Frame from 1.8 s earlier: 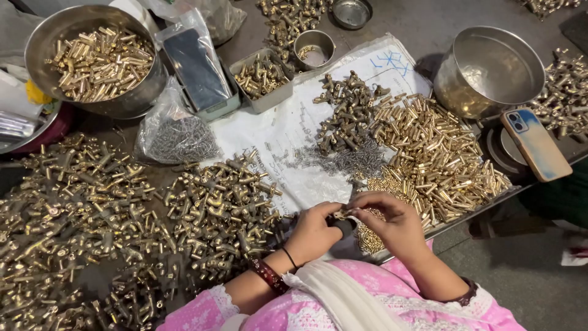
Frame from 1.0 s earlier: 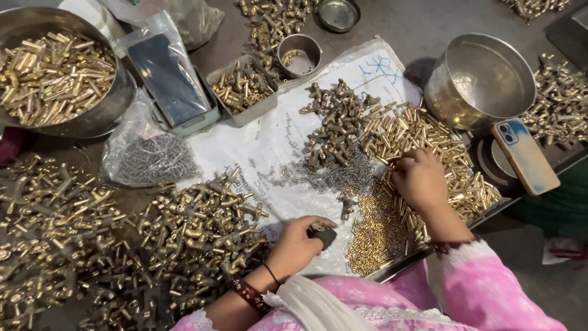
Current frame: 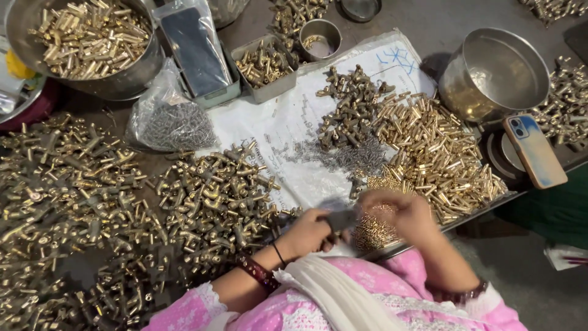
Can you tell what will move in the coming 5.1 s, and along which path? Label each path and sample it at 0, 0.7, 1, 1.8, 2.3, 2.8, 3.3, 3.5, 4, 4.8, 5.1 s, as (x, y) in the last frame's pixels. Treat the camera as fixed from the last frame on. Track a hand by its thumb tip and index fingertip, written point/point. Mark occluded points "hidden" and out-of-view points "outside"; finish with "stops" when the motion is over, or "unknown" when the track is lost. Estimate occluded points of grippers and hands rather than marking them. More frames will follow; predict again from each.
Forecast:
brass Y-shaped fitting: (336, 232) (328, 220) (325, 222) (327, 226) (327, 226) (326, 221) (322, 232) (317, 232) hidden hidden hidden
brass Y-shaped fitting: (356, 185) (356, 185) (356, 185) (356, 185) (356, 185) (356, 185) (356, 185) (356, 185) (322, 199) (321, 221) (324, 225)
left hand: (341, 223)/(350, 227) (332, 206)/(338, 223) (329, 203)/(334, 225) (324, 213)/(332, 223) (326, 203)/(335, 224) (319, 205)/(330, 221) (321, 214)/(327, 231) (320, 208)/(328, 230) (319, 213)/(334, 197) (329, 237)/(337, 230) (332, 240)/(342, 231)
right hand: (369, 209)/(366, 199) (378, 195)/(377, 188) (372, 198)/(373, 192) (337, 222)/(338, 215) (337, 224)/(338, 217) (334, 220)/(336, 211) (330, 230)/(332, 223) (340, 212)/(341, 210) (369, 185)/(366, 178) (337, 223)/(340, 215) (346, 230)/(346, 228)

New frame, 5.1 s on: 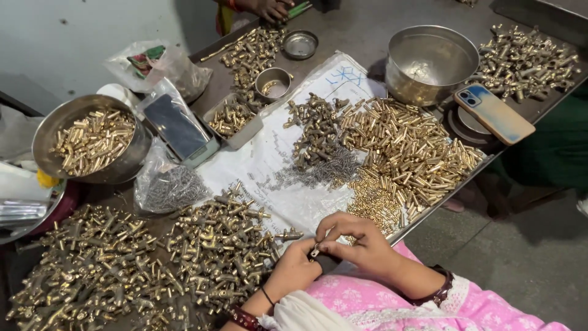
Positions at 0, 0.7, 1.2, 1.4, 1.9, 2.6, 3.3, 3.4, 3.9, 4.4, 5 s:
brass Y-shaped fitting: (314, 251) (311, 235) (316, 246) (325, 245) (326, 249) (321, 260) (301, 247) (302, 248) (301, 244) (301, 238) (308, 249)
small brass tube: hidden hidden (338, 221) (330, 229) (328, 234) hidden hidden hidden hidden hidden hidden
left hand: (326, 263)/(334, 252) (312, 253)/(325, 237) (319, 260)/(329, 248) (326, 261)/(338, 246) (333, 263)/(340, 249) (324, 253)/(330, 256) (297, 225)/(313, 247) (297, 226)/(314, 247) (290, 221)/(309, 241) (289, 222)/(304, 235) (299, 230)/(313, 234)
right hand: (325, 250)/(325, 248) (367, 166)/(369, 162) (346, 223)/(337, 215) (339, 225)/(330, 219) (335, 232)/(326, 228) (330, 242)/(320, 239) (349, 204)/(354, 198) (345, 207)/(348, 202) (308, 242)/(306, 234) (307, 232)/(305, 226) (311, 249)/(309, 241)

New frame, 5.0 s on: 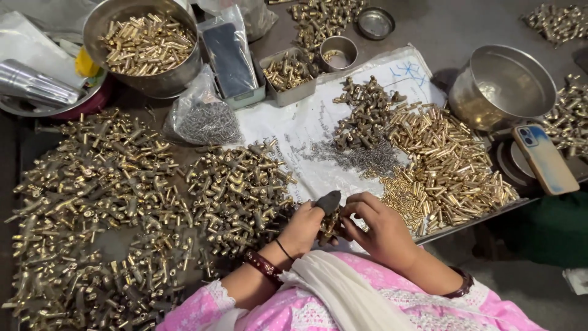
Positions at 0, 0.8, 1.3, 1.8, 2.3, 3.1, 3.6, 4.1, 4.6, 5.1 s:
brass Y-shaped fitting: hidden hidden hidden (394, 164) (323, 196) (338, 198) (334, 200) (338, 200) (332, 213) (326, 205)
small brass tube: hidden hidden hidden hidden hidden hidden (410, 155) (344, 192) hidden hidden
left hand: (329, 200)/(341, 209) (278, 165)/(269, 148) (317, 183)/(323, 172) (336, 202)/(345, 198) (333, 207)/(334, 189) (343, 212)/(357, 196) (340, 211)/(351, 206) (335, 214)/(351, 202) (336, 199)/(344, 208) (329, 184)/(333, 211)
right hand: (344, 222)/(346, 213) (355, 208)/(352, 204) (366, 144)/(370, 132) (381, 162)/(386, 149) (362, 202)/(358, 193) (377, 173)/(380, 162) (407, 165)/(410, 162) (350, 189)/(347, 184) (353, 196)/(347, 182) (389, 185)/(390, 181)

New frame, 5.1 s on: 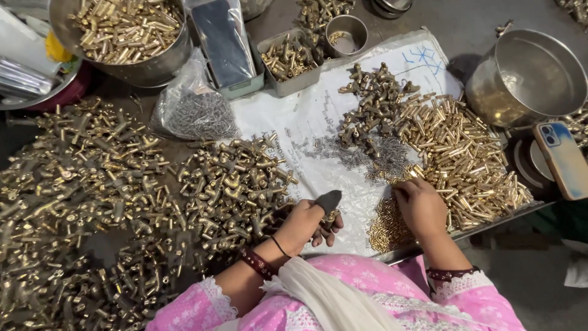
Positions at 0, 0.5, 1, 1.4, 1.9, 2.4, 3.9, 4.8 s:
left hand: (332, 196)/(336, 226) (324, 191)/(333, 219) (324, 198)/(337, 220) (322, 189)/(336, 211) (326, 201)/(336, 209) (337, 200)/(344, 211) (332, 224)/(339, 214) (332, 217)/(342, 212)
right hand: (396, 192)/(397, 187) (393, 190)/(393, 182) (357, 214)/(355, 205) (336, 216)/(338, 208) (339, 218)/(340, 211) (363, 200)/(364, 194) (348, 202)/(345, 193) (413, 170)/(416, 160)

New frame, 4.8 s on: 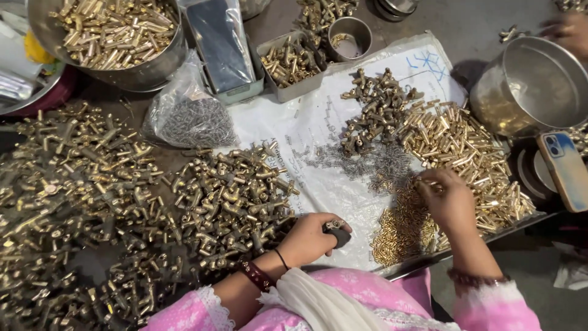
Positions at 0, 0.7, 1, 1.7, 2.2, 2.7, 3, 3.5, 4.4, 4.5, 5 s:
brass Y-shaped fitting: (334, 224) (356, 237) (350, 232) (339, 235) (342, 231) (339, 236) hidden hidden hidden hidden hidden
small brass tube: (418, 181) (374, 222) (355, 224) hidden hidden hidden hidden hidden hidden hidden hidden
left hand: (339, 238)/(349, 233) (353, 252)/(365, 239) (346, 251)/(360, 240) (342, 209)/(348, 243) (340, 203)/(351, 228) (340, 214)/(352, 226) (344, 218)/(341, 244) (341, 222)/(346, 229) (345, 233)/(350, 216) (347, 235)/(355, 221) (349, 233)/(360, 216)
right hand: (421, 188)/(424, 177) (385, 220)/(379, 209) (368, 228)/(363, 219) (391, 209)/(393, 200) (360, 240)/(359, 230) (359, 241)/(360, 232) (377, 181)/(377, 176) (398, 144)/(396, 137) (373, 212)/(371, 205) (373, 214)/(370, 208) (365, 223)/(363, 215)

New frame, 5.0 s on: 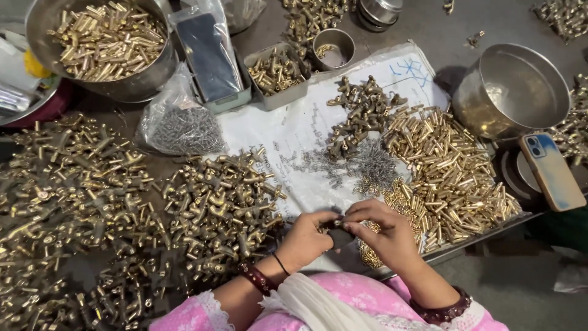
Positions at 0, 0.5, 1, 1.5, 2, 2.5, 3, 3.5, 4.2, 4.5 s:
brass Y-shaped fitting: (331, 224) (332, 228) (336, 233) (330, 226) (331, 226) (328, 239) (318, 234) (325, 231) (323, 237) hidden
small brass tube: hidden hidden hidden (412, 173) (340, 218) hidden hidden hidden hidden hidden
left hand: (337, 239)/(347, 222) (337, 240)/(343, 231) (338, 244)/(353, 234) (332, 237)/(343, 233) (336, 241)/(344, 232) (333, 223)/(342, 233) (324, 215)/(333, 229) (317, 214)/(331, 229) (320, 216)/(333, 222) (328, 232)/(335, 237)
right hand: (350, 228)/(348, 220) (403, 192)/(405, 181) (407, 181)/(407, 174) (408, 178)/(418, 176) (350, 214)/(347, 209) (375, 200)/(370, 193) (385, 212)/(385, 206) (344, 235)/(343, 226) (333, 234)/(335, 226) (357, 138)/(361, 129)

